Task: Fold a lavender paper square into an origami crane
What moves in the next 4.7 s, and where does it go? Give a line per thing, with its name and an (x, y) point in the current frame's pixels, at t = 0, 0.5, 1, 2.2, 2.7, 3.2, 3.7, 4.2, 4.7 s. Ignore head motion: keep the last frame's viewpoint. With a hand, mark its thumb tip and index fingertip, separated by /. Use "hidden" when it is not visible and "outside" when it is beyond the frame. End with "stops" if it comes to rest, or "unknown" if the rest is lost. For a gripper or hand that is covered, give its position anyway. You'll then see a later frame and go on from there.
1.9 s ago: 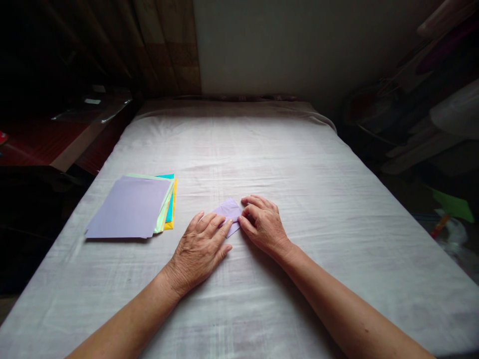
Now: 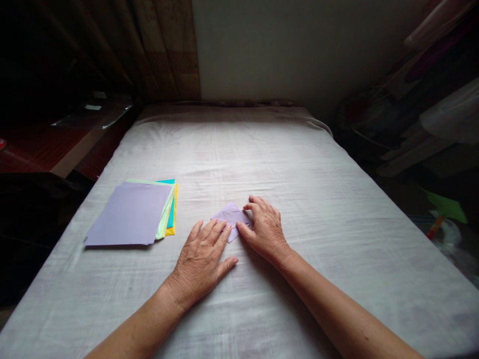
folded lavender origami paper: (232, 219) (230, 221) (230, 220) (226, 217) (222, 218) (222, 219) (226, 223) stops
left hand: (237, 256)/(233, 227) (226, 258)/(224, 232) (232, 250)/(230, 229) (223, 234)/(224, 224) (217, 233)/(220, 226) (215, 235)/(220, 226) (214, 237)/(220, 229) (215, 235)/(220, 228) (217, 230)/(218, 231)
right hand: (241, 222)/(243, 210) (245, 221)/(246, 210) (245, 222)/(244, 218) (248, 229)/(235, 218) (240, 231)/(230, 223) (236, 226)/(228, 223) (234, 236)/(233, 236) (236, 229)/(233, 235) (235, 223)/(234, 231)

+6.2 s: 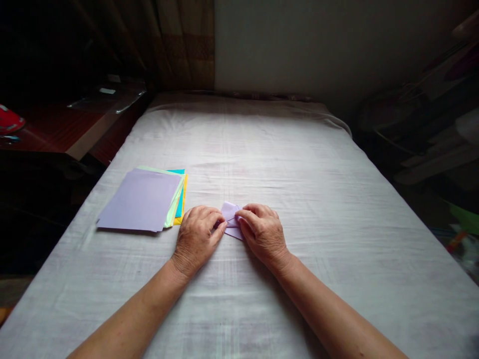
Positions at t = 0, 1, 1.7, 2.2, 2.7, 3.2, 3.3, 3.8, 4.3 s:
left hand: (225, 222)/(224, 223) (228, 246)/(231, 226) (226, 245)/(231, 224) (218, 247)/(225, 227) (220, 245)/(225, 226) (219, 239)/(224, 227) (221, 236)/(225, 227) (226, 234)/(229, 220) (219, 228)/(228, 223)
right hand: (242, 218)/(236, 215) (242, 219)/(237, 217) (234, 221)/(239, 219) (244, 219)/(238, 217) (230, 241)/(222, 218) (249, 239)/(244, 215) (247, 238)/(245, 211) (240, 239)/(241, 213) (253, 237)/(240, 217)

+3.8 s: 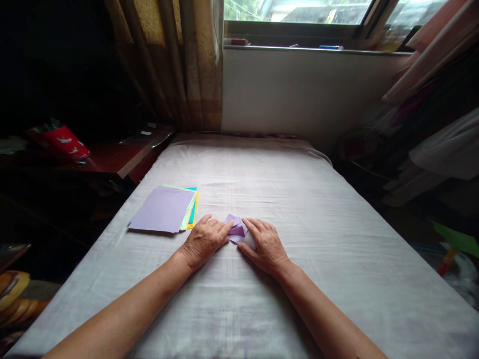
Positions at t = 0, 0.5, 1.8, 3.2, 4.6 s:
left hand: (229, 237)/(232, 225) (224, 232)/(231, 229) (228, 236)/(229, 227) (224, 235)/(232, 228) (228, 227)/(228, 227)
right hand: (240, 243)/(241, 221) (251, 242)/(241, 224) (238, 233)/(237, 232) (247, 222)/(241, 217) (243, 231)/(241, 233)

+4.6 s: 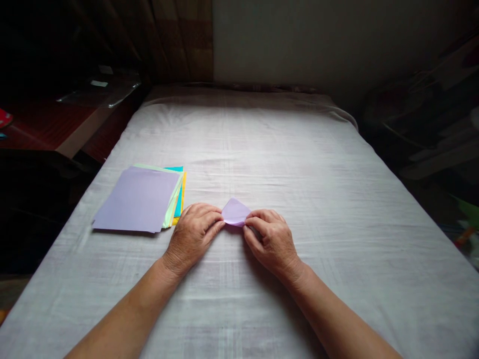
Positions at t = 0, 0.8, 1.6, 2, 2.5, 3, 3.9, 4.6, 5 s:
left hand: (225, 223)/(225, 222) (223, 218)/(221, 223) (220, 218)/(220, 221) (218, 217)/(219, 220) (219, 218)/(225, 221) (218, 219)/(224, 221) (230, 232)/(233, 219) (223, 226)/(233, 218) (222, 223)/(228, 223)
right hand: (245, 226)/(242, 228) (244, 220)/(246, 225) (245, 221)/(246, 226) (245, 222)/(245, 221) (236, 221)/(241, 223) (246, 223)/(245, 223) (250, 225)/(247, 226) (257, 220)/(241, 210) (242, 224)/(238, 227)

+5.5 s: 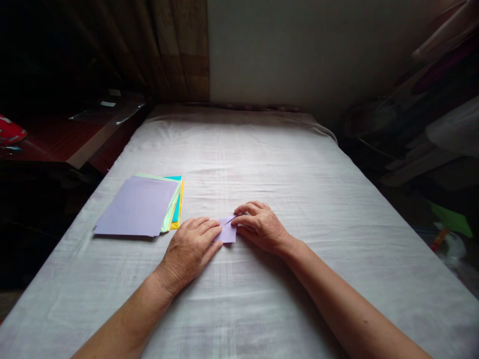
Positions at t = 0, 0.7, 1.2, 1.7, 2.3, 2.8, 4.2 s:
left hand: (220, 240)/(223, 230) (222, 229)/(220, 232) (225, 232)/(222, 232) (220, 230)/(219, 236) (219, 233)/(222, 232) (220, 253)/(224, 237) (214, 253)/(223, 244)
right hand: (237, 227)/(231, 225) (234, 222)/(233, 222) (234, 218)/(235, 221) (234, 221)/(234, 221) (235, 221)/(234, 221) (234, 221)/(233, 222) (241, 211)/(234, 212)

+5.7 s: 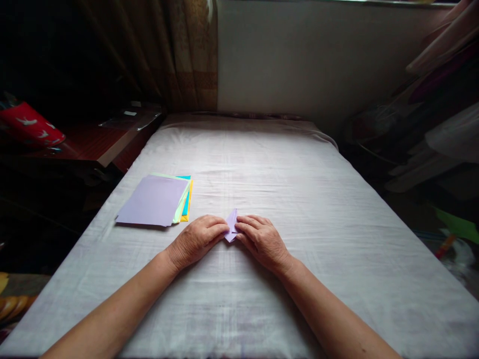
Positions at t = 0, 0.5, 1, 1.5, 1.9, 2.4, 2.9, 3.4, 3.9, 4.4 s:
folded lavender origami paper: (232, 225) (233, 225) (234, 224) (234, 225) (234, 225) (233, 223) (233, 225) (233, 224) (239, 225) (235, 210)
left hand: (224, 234)/(229, 231) (228, 237)/(227, 235) (228, 229)/(225, 233) (226, 229)/(223, 233) (225, 230)/(223, 233) (226, 231)/(224, 232) (222, 231)/(222, 231) (219, 225)/(228, 220) (227, 230)/(236, 223) (233, 215)/(231, 215)
right hand: (236, 235)/(232, 227) (238, 237)/(236, 236) (240, 231)/(242, 235) (240, 230)/(244, 235) (241, 230)/(244, 233) (235, 231)/(240, 230) (246, 229)/(245, 231) (244, 234)/(240, 235) (251, 224)/(247, 223) (237, 219)/(235, 215)

